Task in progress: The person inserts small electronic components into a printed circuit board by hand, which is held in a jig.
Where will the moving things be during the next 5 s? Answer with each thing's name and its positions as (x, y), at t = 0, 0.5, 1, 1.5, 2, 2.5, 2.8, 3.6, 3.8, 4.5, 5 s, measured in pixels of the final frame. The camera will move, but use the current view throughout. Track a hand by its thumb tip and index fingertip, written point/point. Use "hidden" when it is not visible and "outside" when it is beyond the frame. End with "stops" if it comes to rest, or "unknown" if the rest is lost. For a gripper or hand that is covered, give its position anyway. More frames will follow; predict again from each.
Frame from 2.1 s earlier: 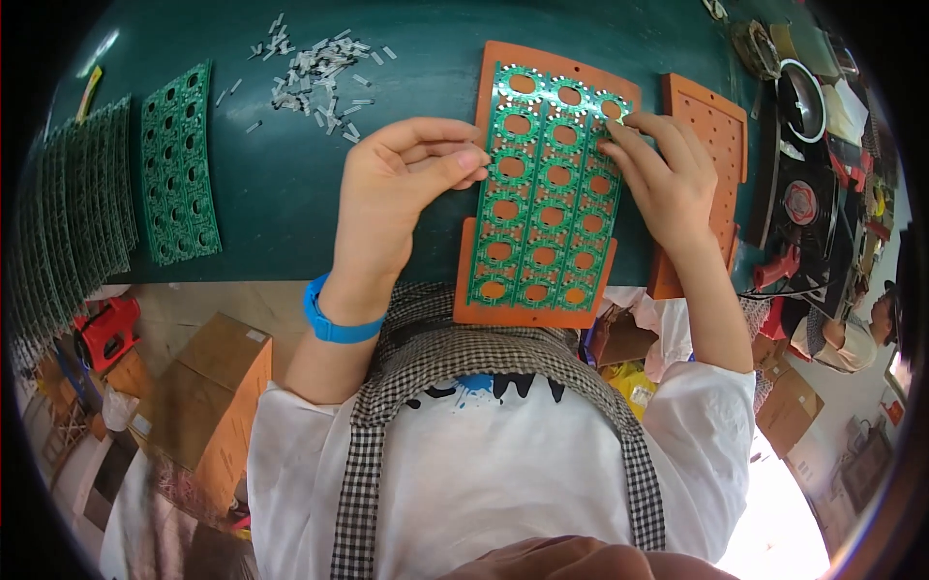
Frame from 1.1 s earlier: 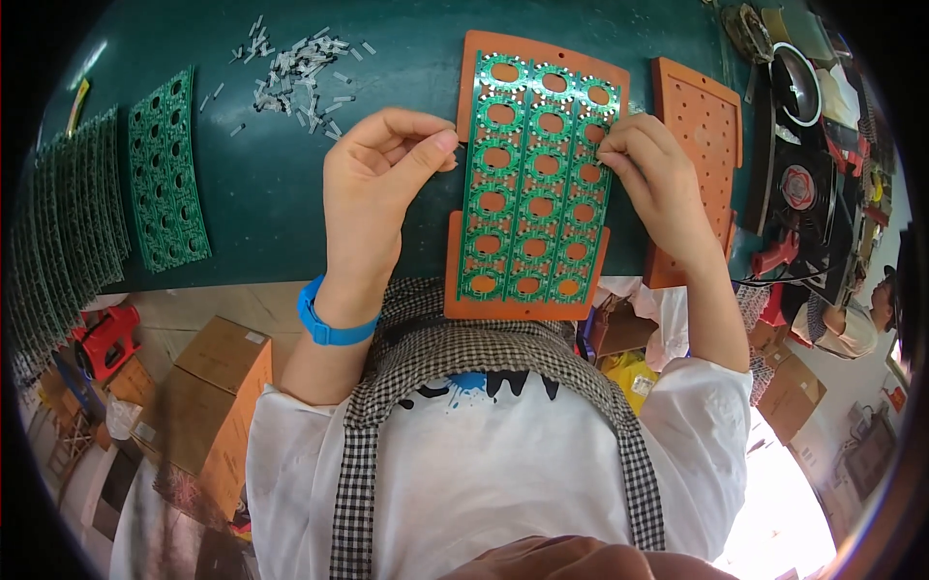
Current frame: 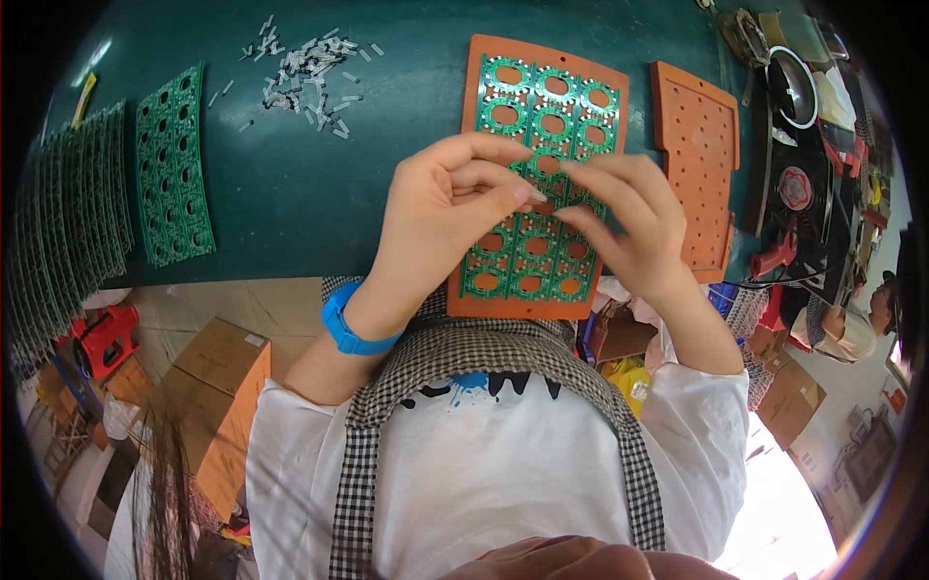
small grey electronic component: (539, 199) (594, 199) (588, 197) hidden hidden hidden hidden hidden hidden hidden hidden
small grey electronic component: hidden hidden hidden (540, 223) (546, 224) (601, 221) (588, 229) (579, 232) (578, 235) hidden hidden
small grey electronic component: hidden hidden hidden hidden hidden hidden hidden hidden hidden (558, 296) (574, 268)
left hand: (519, 186)/(521, 147) (346, 111)/(330, 98) (343, 99)/(335, 96) (532, 215)/(530, 167) (535, 210)/(549, 197) (361, 127)/(328, 111) (401, 121)/(374, 104) (422, 143)/(418, 135) (484, 209)/(491, 185) (548, 296)/(564, 235) (331, 128)/(315, 118)
right hand: (570, 201)/(567, 169) (604, 201)/(607, 197) (601, 208)/(601, 193) (553, 230)/(547, 187) (539, 243)/(549, 221) (612, 224)/(613, 218) (599, 230)/(604, 224) (587, 232)/(594, 225) (584, 245)/(590, 231) (566, 292)/(574, 279) (585, 268)/(587, 263)

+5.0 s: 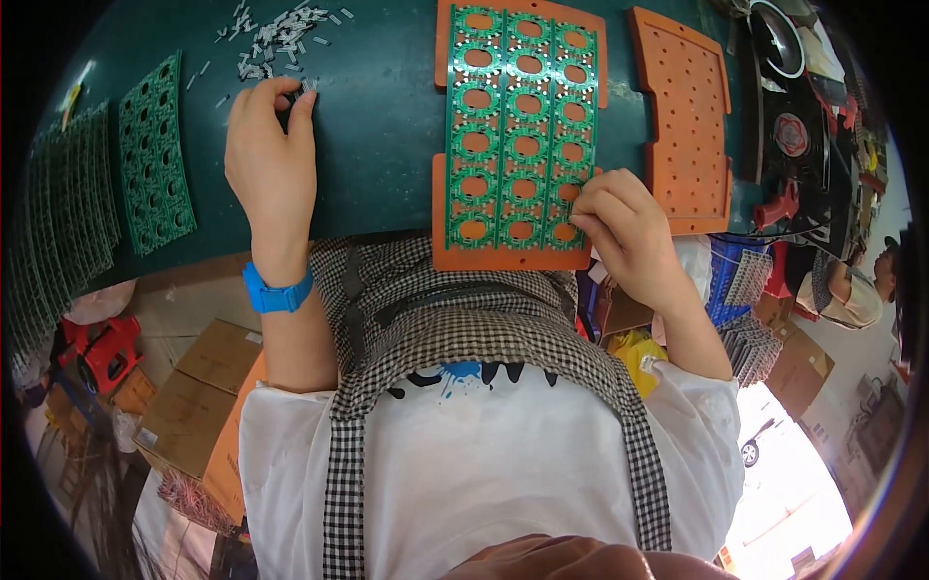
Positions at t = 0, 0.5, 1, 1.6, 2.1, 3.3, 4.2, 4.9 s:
orange jig with green circuit board: (527, 126) (527, 126) (527, 126) (615, 142) (479, 99) (511, 108) stops
small grey electronic component: hidden hidden hidden hidden hidden (393, 74) (487, 40) hidden
left hand: (308, 96)/(292, 90) (306, 86)/(295, 92) (303, 75)/(298, 68) (315, 88)/(308, 56) (412, 95)/(394, 52) (383, 78)/(402, 63) (416, 86)/(423, 70) (427, 84)/(421, 65)
right hand: (582, 218)/(583, 212) (586, 232)/(589, 215) (563, 275)/(535, 264) (728, 71)/(694, 61) (447, 39)/(439, 20) (496, 19)/(491, 7) (502, 39)/(499, 31) (498, 65)/(483, 35)

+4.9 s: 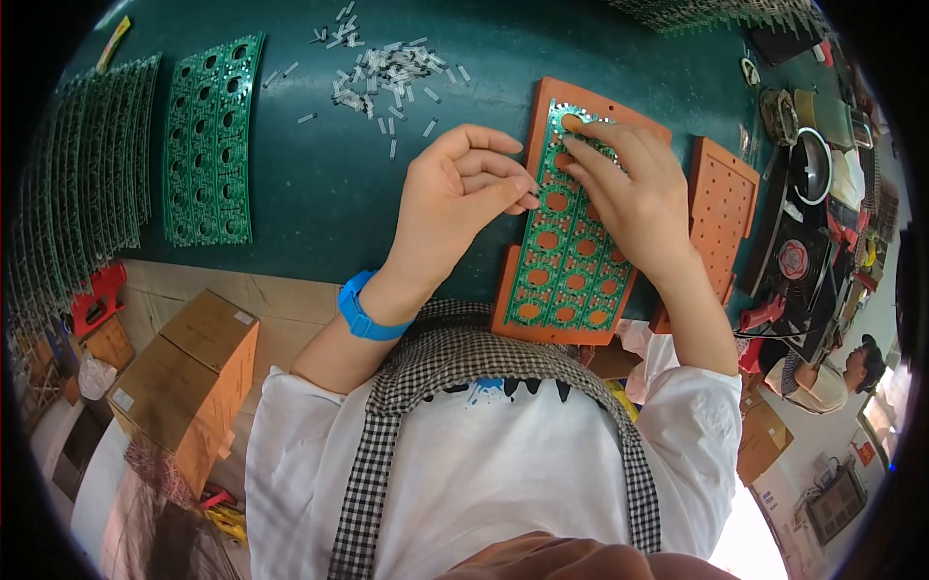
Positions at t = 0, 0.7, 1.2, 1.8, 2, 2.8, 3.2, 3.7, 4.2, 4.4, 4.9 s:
small grey electronic component: (533, 188) (565, 187) (569, 183) hidden hidden hidden hidden hidden hidden hidden hidden
small grey electronic component: hidden hidden hidden (561, 222) (574, 186) (564, 184) hidden hidden hidden hidden hidden
small grey electronic component: hidden hidden hidden hidden hidden (516, 192) (547, 231) (557, 224) (552, 227) hidden hidden
small grey electronic component: hidden hidden hidden hidden hidden hidden hidden hidden hidden (512, 221) (561, 246)
left hand: (521, 178)/(516, 151) (433, 132)/(421, 121) (482, 160)/(475, 144) (551, 234)/(554, 225) (530, 205)/(537, 187) (501, 195)/(514, 154) (534, 229)/(546, 180) (390, 142)/(378, 139) (418, 153)/(410, 146) (506, 205)/(517, 184) (553, 255)/(558, 217)
right hand: (579, 169)/(580, 142) (577, 193)/(582, 184) (581, 190)/(574, 171) (572, 225)/(575, 208) (583, 191)/(589, 184) (574, 195)/(577, 184) (555, 238)/(559, 215) (568, 223)/(577, 217) (559, 238)/(567, 229) (552, 247)/(559, 227) (562, 259)/(571, 241)

